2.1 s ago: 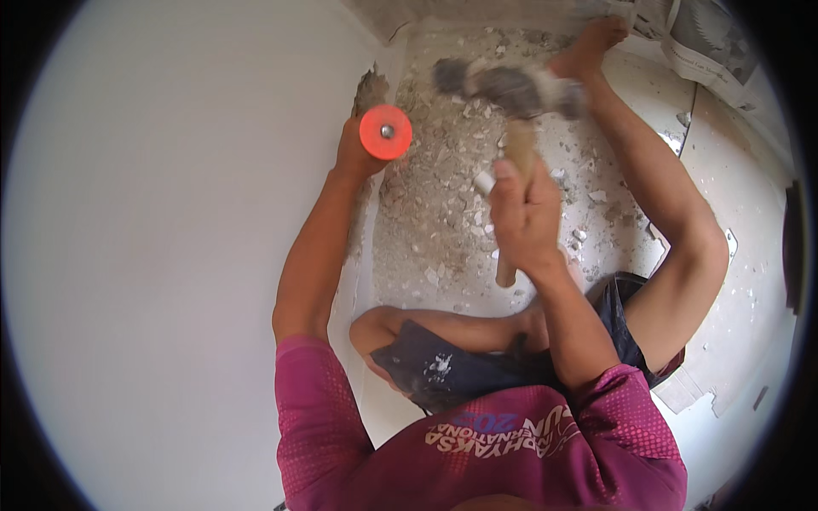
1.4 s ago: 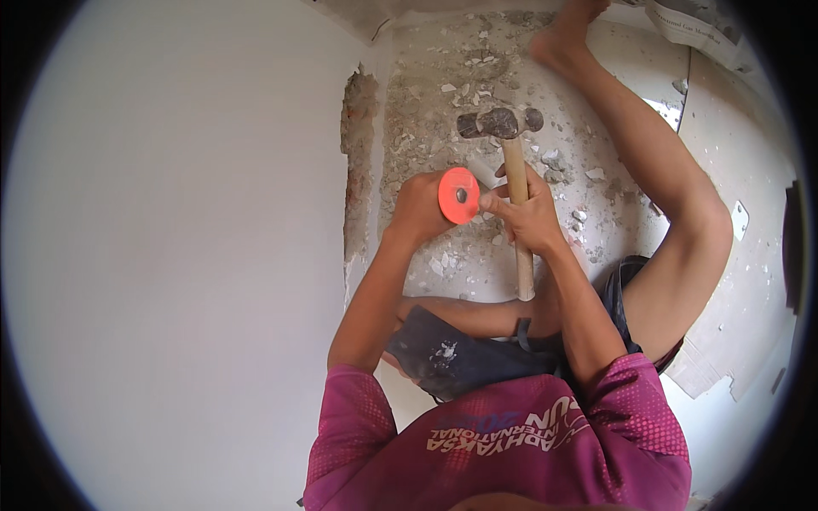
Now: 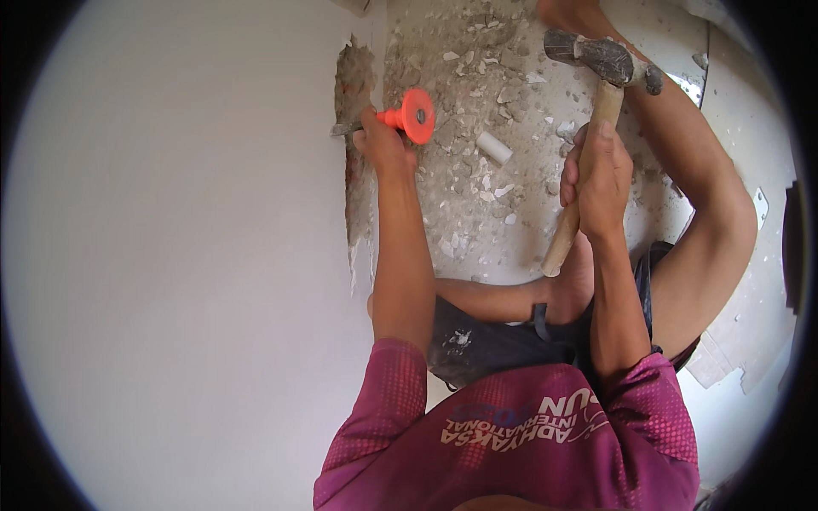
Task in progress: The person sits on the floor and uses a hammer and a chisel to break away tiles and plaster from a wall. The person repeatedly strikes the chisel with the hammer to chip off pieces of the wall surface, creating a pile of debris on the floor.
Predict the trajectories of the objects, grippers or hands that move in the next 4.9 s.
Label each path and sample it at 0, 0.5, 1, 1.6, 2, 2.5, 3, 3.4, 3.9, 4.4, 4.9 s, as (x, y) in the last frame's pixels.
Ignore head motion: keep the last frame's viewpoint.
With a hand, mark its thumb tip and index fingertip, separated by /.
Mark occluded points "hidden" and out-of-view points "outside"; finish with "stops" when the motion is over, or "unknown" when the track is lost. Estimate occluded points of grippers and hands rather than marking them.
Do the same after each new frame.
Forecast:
ball-peen hammer with wooden handle: (601, 125) (740, 174) (521, 150) (470, 133) (460, 135) (486, 160) (432, 285) (413, 341) (413, 343) (415, 338) (421, 334)
chisel with orange hand guard: (394, 119) (394, 119) (394, 107) (378, 107) (369, 119) (370, 127) (415, 297) (401, 356) (402, 349) (405, 345) (406, 339)
short white pipe piece: (493, 147) (493, 147) (493, 147) (493, 147) (493, 147) (493, 147) (493, 147) (407, 99) (350, 70) (352, 70) (378, 67)
left hand: (369, 106)/(382, 117) (370, 108)/(380, 122) (364, 97)/(375, 109) (357, 92)/(369, 97) (349, 102)/(355, 96) (349, 121)/(357, 111) (385, 270)/(400, 247) (379, 332)/(386, 318) (386, 329)/(391, 319) (385, 323)/(394, 314) (391, 316)/(401, 306)
right hand: (604, 123)/(576, 144) (781, 179)/(715, 134) (509, 159)/(493, 159) (462, 148)/(471, 157) (447, 146)/(460, 149) (469, 171)/(484, 176) (452, 266)/(455, 242) (400, 103)/(406, 92) (337, 81)/(349, 86) (343, 93)/(349, 86) (366, 84)/(384, 80)

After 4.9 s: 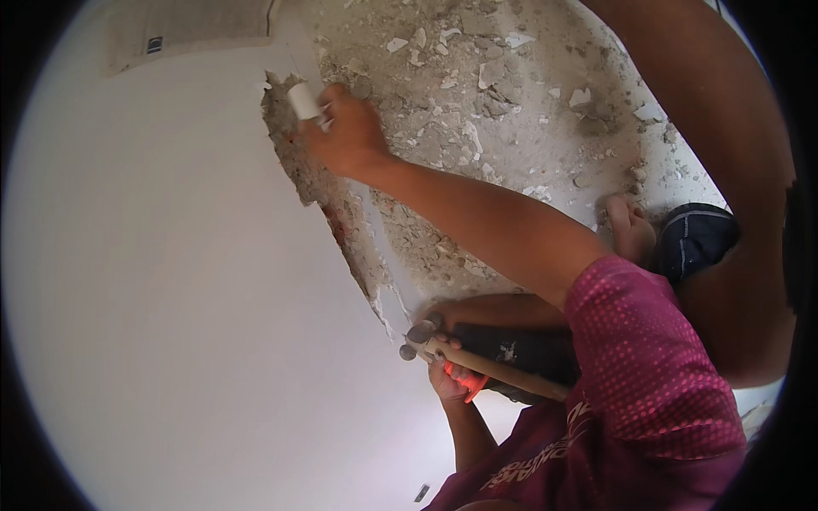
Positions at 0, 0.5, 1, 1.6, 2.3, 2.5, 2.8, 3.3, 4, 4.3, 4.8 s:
ball-peen hammer with wooden handle: (470, 362) (487, 252) (644, 42) (663, 2) (451, 88) (575, 27) outside (562, 20) (595, 16) (642, 13) hidden
chisel with orange hand guard: (458, 372) (480, 282) (351, 112) (328, 95) (298, 80) (313, 72) (304, 78) (306, 70) (322, 66) (323, 66) (309, 57)
short white pipe piece: (305, 103) (399, 35) stops
left hand: (435, 354)/(442, 340) (469, 240)/(476, 225) (323, 98)/(330, 97) (294, 88)/(301, 91) (256, 78)/(268, 77) (273, 77)/(286, 77) (267, 81)/(275, 84) (276, 81)/(274, 64) (278, 62)/(291, 63) (280, 65)/(292, 66) (272, 57)/(282, 59)
right hand: (303, 128)/(323, 110) (500, 298)/(506, 235) (639, 42)/(599, 79) unknown

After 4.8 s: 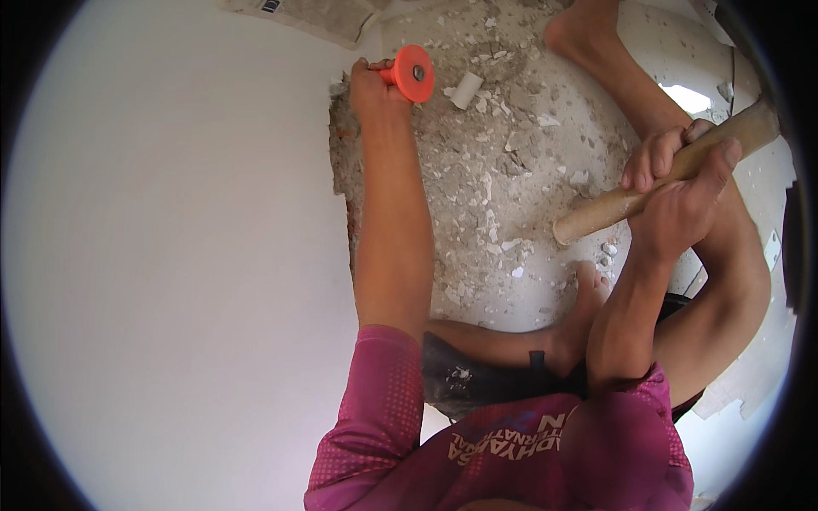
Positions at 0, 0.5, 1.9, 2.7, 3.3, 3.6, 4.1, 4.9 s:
ball-peen hammer with wooden handle: (700, 153) (489, 85) (644, 114) (465, 99) (557, 82) (640, 95) (689, 137) (517, 91)
chisel with orange hand guard: (392, 75) (382, 70) (399, 63) (389, 57) (390, 66) (392, 63) (397, 70) (389, 55)
left hand: (363, 62)/(372, 67) (358, 53)/(366, 55) (366, 51)/(376, 55) (361, 42)/(375, 42) (369, 55)/(379, 57) (364, 51)/(374, 55) (365, 61)/(374, 64) (361, 49)/(365, 51)
right hand: (741, 147)/(687, 130) (487, 92)/(486, 114) (644, 112)/(611, 129) (498, 99)/(490, 113) (543, 94)/(535, 108) (631, 88)/(611, 115) (712, 124)/(662, 124) (484, 115)/(484, 116)

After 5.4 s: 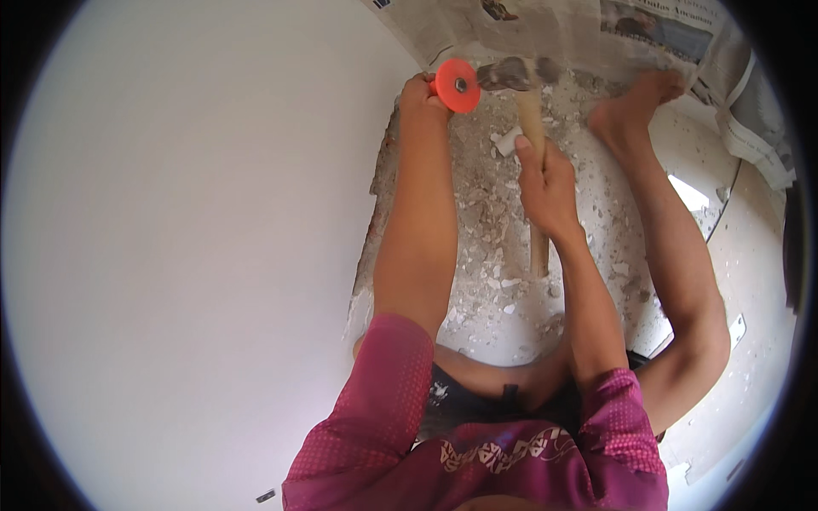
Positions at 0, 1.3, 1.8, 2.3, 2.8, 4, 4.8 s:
ball-peen hammer with wooden handle: (532, 134) (645, 207) (612, 189) (579, 194) (608, 198) (517, 161) (509, 146)
chisel with orange hand guard: (441, 87) (456, 125) (452, 108) (439, 143) (442, 122) (448, 106) (430, 102)
left hand: (432, 71)/(434, 68) (438, 103)/(442, 110) (426, 93)/(434, 94) (425, 120)/(440, 121) (427, 101)/(433, 108) (434, 97)/(435, 92) (420, 95)/(423, 94)
right hand: (532, 145)/(533, 160) (658, 212)/(619, 213) (603, 187)/(574, 201) (573, 190)/(556, 203) (606, 195)/(584, 211) (521, 172)/(514, 182) (531, 154)/(525, 165)

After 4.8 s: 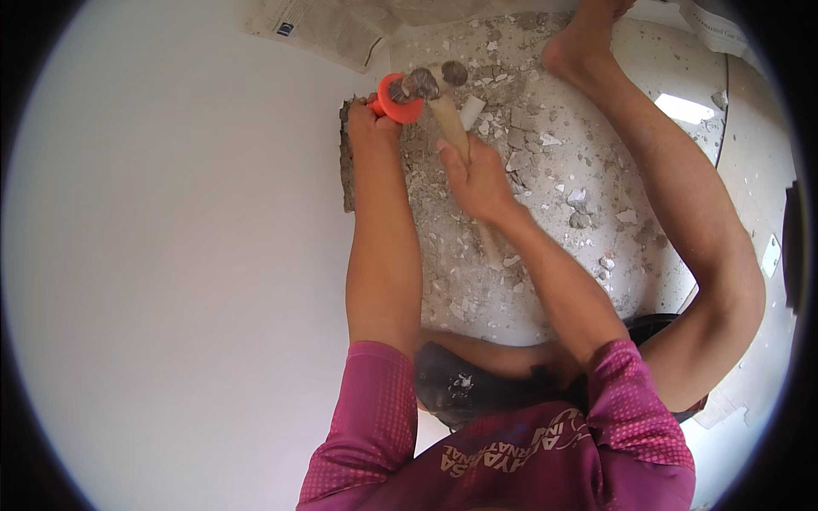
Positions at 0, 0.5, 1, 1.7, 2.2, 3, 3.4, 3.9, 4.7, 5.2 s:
ball-peen hammer with wooden handle: (452, 130) (502, 118) (561, 148) (556, 120) (627, 212) (546, 157) (559, 140) (559, 99) (435, 123) (491, 91)
chisel with orange hand guard: (381, 105) (388, 105) (376, 107) (409, 147) (386, 110) (390, 86) (388, 80) (430, 121) (375, 101) (377, 93)
left hand: (368, 101)/(371, 100) (364, 99)/(369, 94) (354, 101)/(362, 86) (379, 126)/(389, 128) (360, 101)/(363, 92) (363, 91)/(363, 89) (362, 89)/(363, 86) (399, 110)/(404, 110) (360, 101)/(360, 99) (359, 100)/(363, 97)
right hand: (475, 131)/(479, 143) (486, 135)/(492, 146) (463, 147)/(471, 147) (553, 124)/(536, 154) (616, 248)/(556, 167) (494, 161)/(476, 135) (461, 138)/(475, 139) (551, 97)/(559, 138) (434, 133)/(465, 156) (478, 88)/(484, 138)

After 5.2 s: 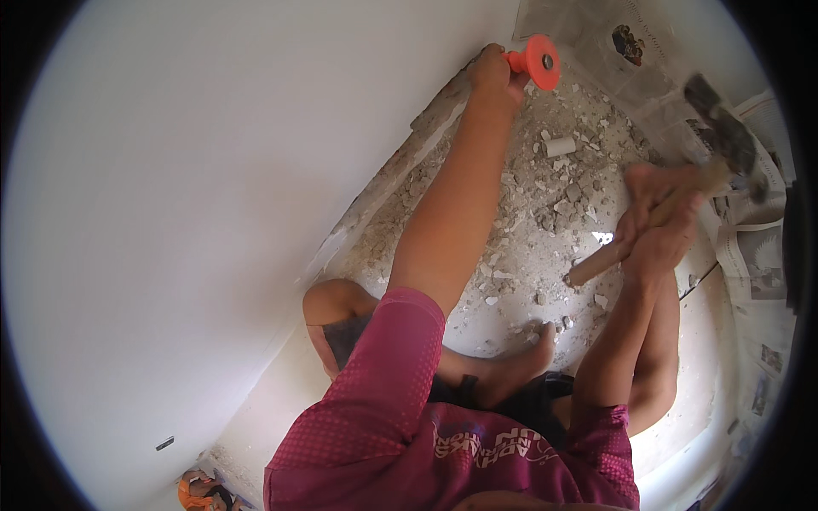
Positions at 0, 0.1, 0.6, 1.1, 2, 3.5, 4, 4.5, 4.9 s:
ball-peen hammer with wooden handle: (684, 198) (698, 211) (640, 240) (667, 288) (631, 227) (611, 247) (663, 248) (581, 143) (598, 161)
chisel with orange hand guard: (521, 61) (525, 63) (531, 122) (514, 100) (523, 101) (493, 158) (504, 95) (506, 62) (510, 71)
left hand: (502, 50)/(505, 51) (501, 46)/(505, 49) (519, 94)/(520, 100) (504, 81)/(507, 85) (509, 85)/(509, 88) (508, 129)/(504, 130) (502, 70)/(505, 73) (499, 42)/(510, 36) (495, 46)/(499, 45)
right hand: (683, 191)/(641, 203) (672, 182)/(631, 189) (651, 236)/(620, 244) (684, 295)/(663, 264) (591, 191)/(566, 203) (616, 240)/(590, 260) (677, 249)/(640, 259) (587, 153)/(573, 172) (598, 157)/(585, 188)

